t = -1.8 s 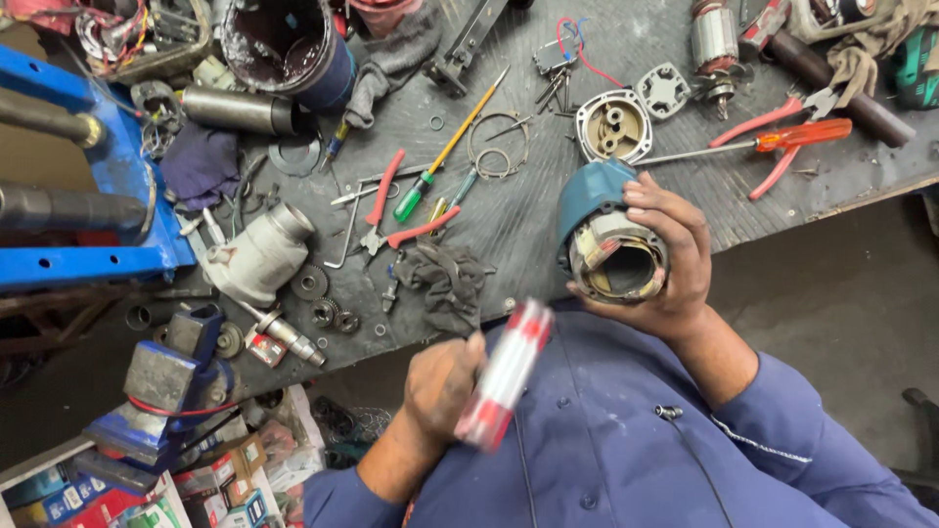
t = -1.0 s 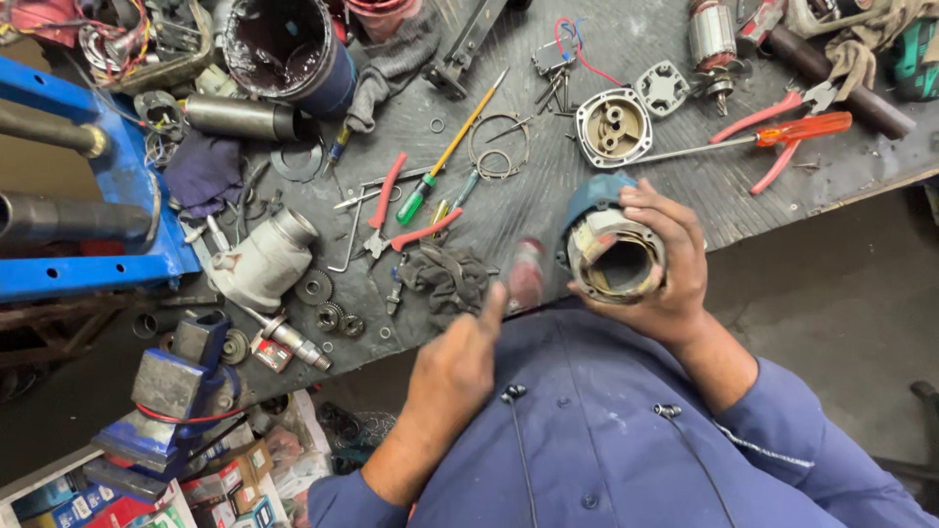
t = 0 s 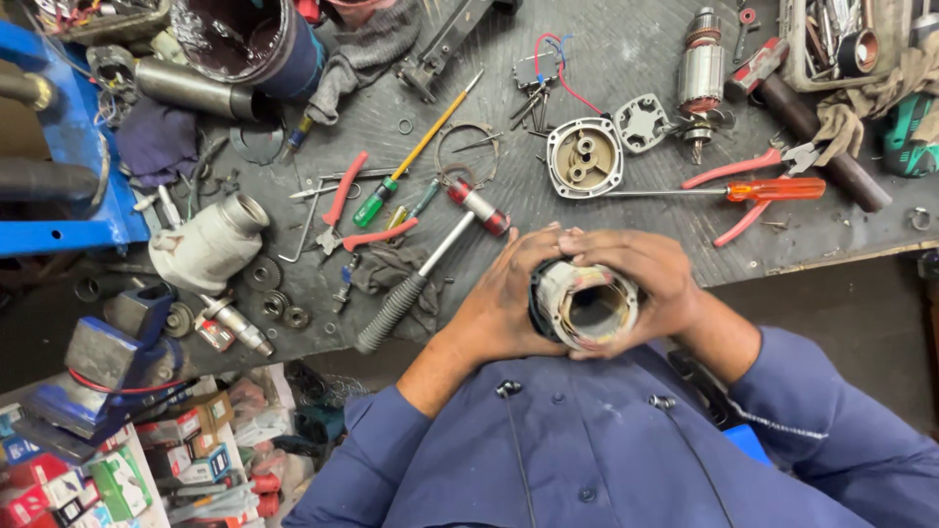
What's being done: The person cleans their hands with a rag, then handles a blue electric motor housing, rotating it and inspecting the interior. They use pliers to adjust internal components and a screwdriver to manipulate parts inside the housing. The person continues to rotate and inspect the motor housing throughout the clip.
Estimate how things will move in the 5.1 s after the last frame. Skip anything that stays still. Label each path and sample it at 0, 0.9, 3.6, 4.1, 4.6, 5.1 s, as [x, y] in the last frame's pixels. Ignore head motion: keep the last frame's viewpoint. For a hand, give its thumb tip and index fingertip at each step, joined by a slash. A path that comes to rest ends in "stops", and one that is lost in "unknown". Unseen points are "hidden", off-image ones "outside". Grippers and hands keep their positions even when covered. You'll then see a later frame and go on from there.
blue electric motor housing: [582, 302] [577, 284] [575, 261] stops
right hand: [573, 341]/[578, 259] [585, 337]/[572, 226] [625, 292]/[656, 240] [605, 318]/[650, 260] [615, 313]/[654, 251] [577, 312]/[594, 182]

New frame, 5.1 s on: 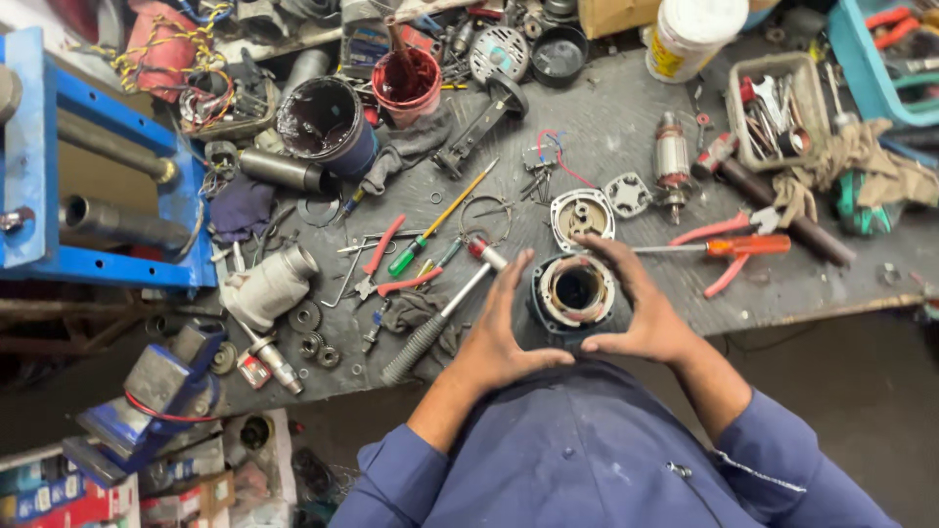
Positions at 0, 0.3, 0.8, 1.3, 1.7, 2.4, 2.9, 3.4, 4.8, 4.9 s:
left hand: [568, 366]/[516, 254] [587, 353]/[525, 257] [577, 339]/[526, 265] [577, 348]/[531, 271] [557, 362]/[528, 265] [541, 315]/[549, 261] [546, 314]/[553, 270] [548, 316]/[554, 272] [561, 347]/[534, 288] [572, 381]/[540, 292]
right hand: [582, 349]/[590, 238] [569, 343]/[552, 248] [560, 344]/[545, 268] [562, 347]/[548, 273] [609, 320]/[573, 236] [611, 303]/[559, 270] [607, 315]/[566, 282] [610, 318]/[569, 286] [619, 263]/[611, 233] [644, 273]/[616, 270]

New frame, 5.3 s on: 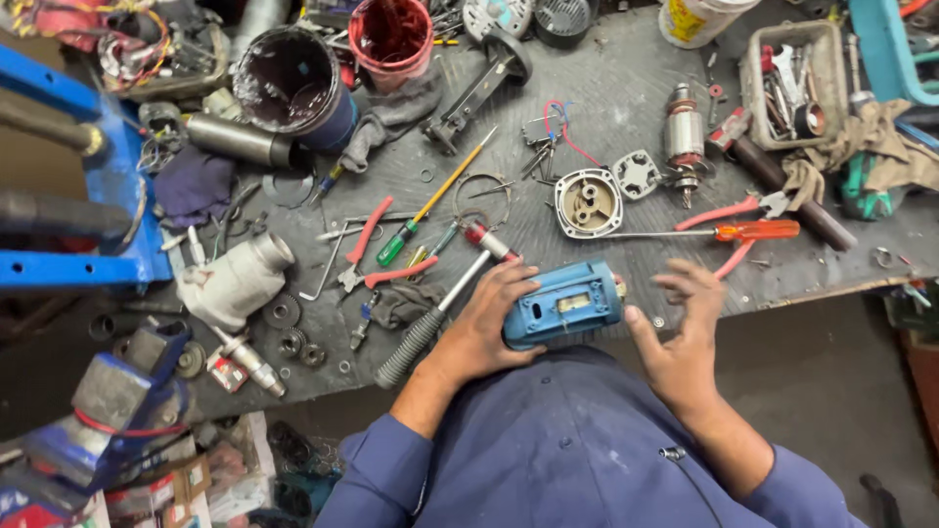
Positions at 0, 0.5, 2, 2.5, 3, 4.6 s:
green-handled long-nose pliers: hidden hidden hidden outside outside [798, 205]
left hand: [540, 354]/[540, 283] [532, 354]/[526, 269] [350, 288]/[339, 256] [430, 295]/[420, 263] [475, 293]/[471, 264] [551, 311]/[571, 269]
right hand: [627, 311]/[649, 280] [569, 317]/[563, 304] [621, 270]/[628, 245] [742, 229]/[755, 214] [814, 168]/[875, 117] [865, 176]/[904, 170]

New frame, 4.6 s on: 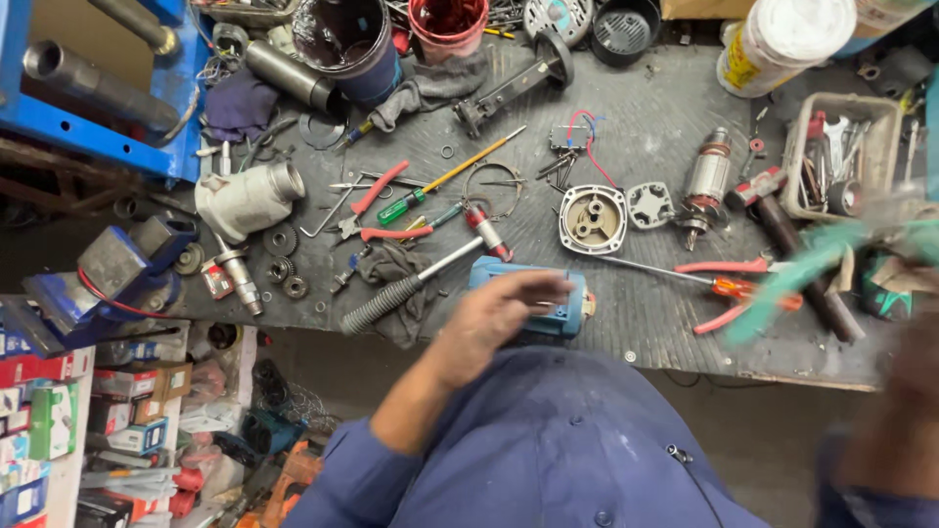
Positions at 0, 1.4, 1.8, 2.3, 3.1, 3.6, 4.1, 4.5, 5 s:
blue electric motor housing: [540, 299] [528, 299] [529, 299] [535, 298] [507, 295] [506, 293] [533, 295] stops
green-handled long-nose pliers: [800, 271] [610, 302] [599, 302] [613, 305] [599, 306] [588, 301] [577, 296] [600, 299] [589, 298]
left hand: [518, 307]/[556, 277] [471, 282]/[473, 254] [479, 287]/[480, 257] [502, 315]/[499, 276] [500, 292]/[505, 256] [493, 308]/[493, 272] [501, 313]/[495, 266] stops
right hand: [887, 264]/[932, 269] [672, 339]/[640, 298] [643, 339]/[628, 301] [625, 328]/[638, 316] [620, 347]/[632, 339] [583, 343]/[594, 329] [624, 327]/[623, 311] [639, 337]/[637, 304] [634, 335]/[623, 299]

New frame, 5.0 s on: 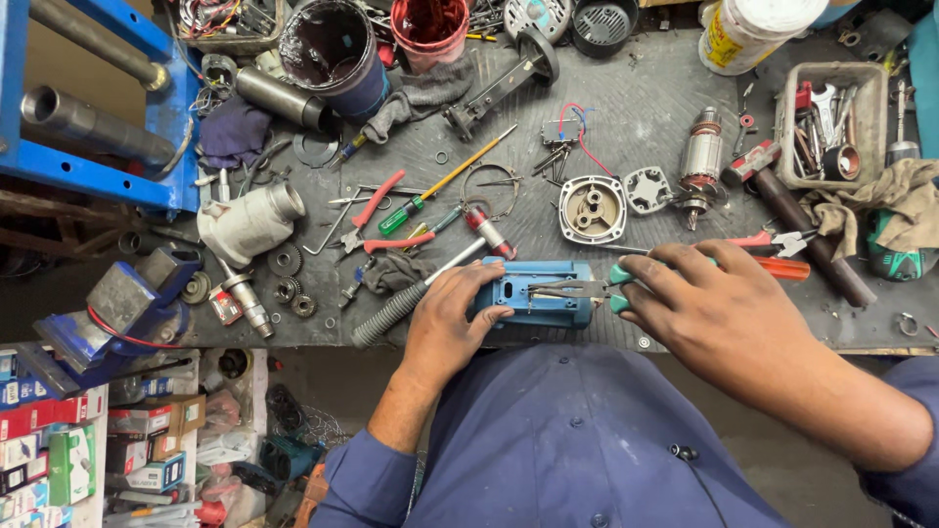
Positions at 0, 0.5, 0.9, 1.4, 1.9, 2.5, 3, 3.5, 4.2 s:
green-handled long-nose pliers: [599, 289] [602, 295] [587, 296] [559, 297] [568, 291] [572, 282] [599, 286] [623, 305] [618, 329]
right hand: [648, 322]/[632, 288] [646, 333]/[637, 304] [637, 333]/[628, 313] [599, 325]/[606, 314] [604, 320]/[606, 298] [612, 304]/[607, 284] [646, 311]/[641, 288] [669, 340]/[672, 318] [657, 367]/[664, 351]

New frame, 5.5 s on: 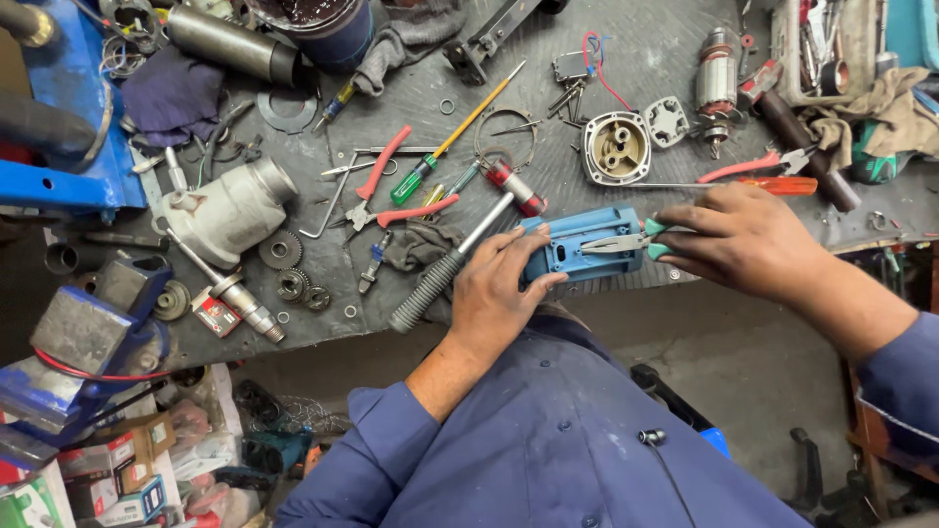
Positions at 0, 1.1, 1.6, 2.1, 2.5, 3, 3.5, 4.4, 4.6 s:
blue electric motor housing: [585, 246] [579, 247] [574, 246] [625, 285] [601, 279] [612, 269] [698, 244] [651, 252] [618, 273]
green-handled long-nose pliers: [638, 242] [682, 208] [718, 195] stops
left hand: [561, 278]/[542, 233] [558, 293]/[545, 222] [564, 293]/[545, 224] [593, 295]/[578, 229] [583, 280]/[555, 227] [568, 281]/[557, 245] [634, 309]/[646, 281] [561, 268]/[571, 232] [599, 322]/[622, 278]
right hand: [667, 262]/[664, 241] [673, 243]/[690, 230] [614, 295]/[653, 206] [609, 321]/[694, 229] [597, 319]/[690, 226] [602, 317]/[714, 208] [798, 202]/[680, 168] [622, 303]/[699, 191] [607, 318]/[658, 217]

